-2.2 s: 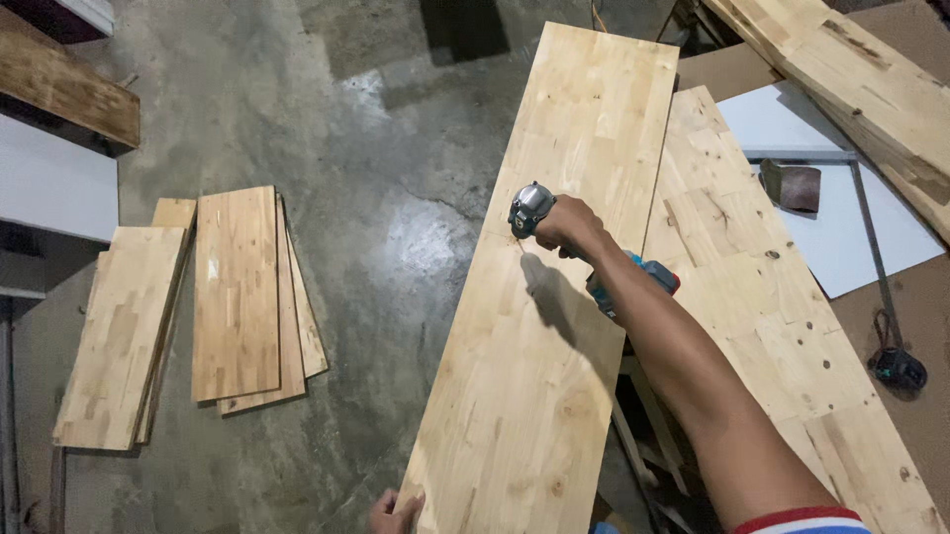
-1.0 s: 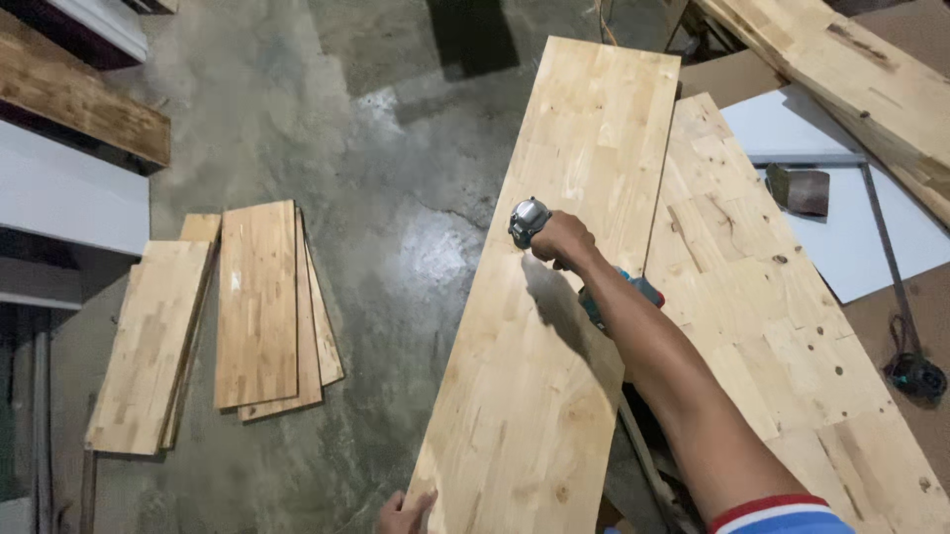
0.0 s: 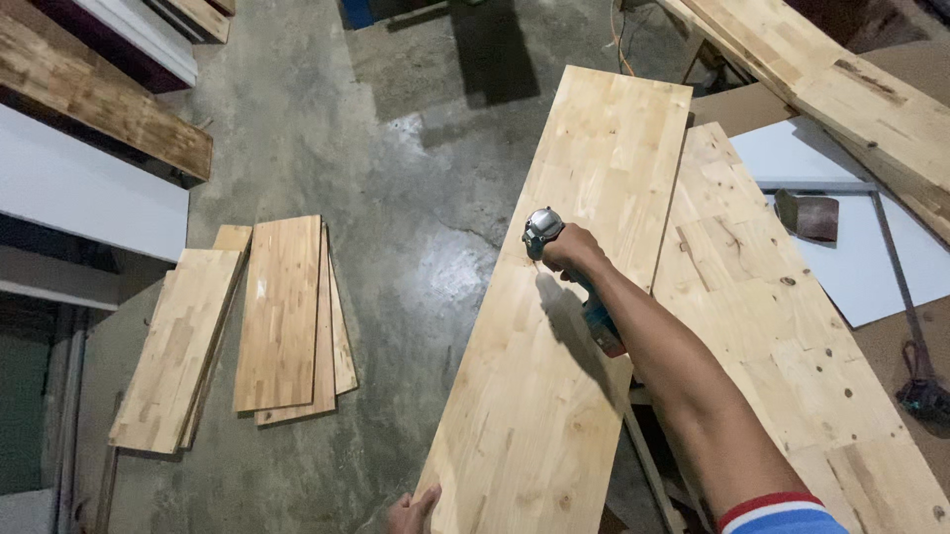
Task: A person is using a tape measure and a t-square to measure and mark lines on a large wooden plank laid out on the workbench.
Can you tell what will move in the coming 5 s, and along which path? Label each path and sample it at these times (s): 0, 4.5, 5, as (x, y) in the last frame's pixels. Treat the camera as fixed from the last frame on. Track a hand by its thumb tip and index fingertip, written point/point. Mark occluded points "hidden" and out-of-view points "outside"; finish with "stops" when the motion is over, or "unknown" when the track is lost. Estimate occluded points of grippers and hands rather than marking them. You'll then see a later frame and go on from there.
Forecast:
long wooden plank, pale on one face and dark on the other: (566, 313) (783, 334) (830, 350)
left hand: (435, 485)/(407, 503) (838, 310)/(830, 290) (790, 355)/(789, 318)

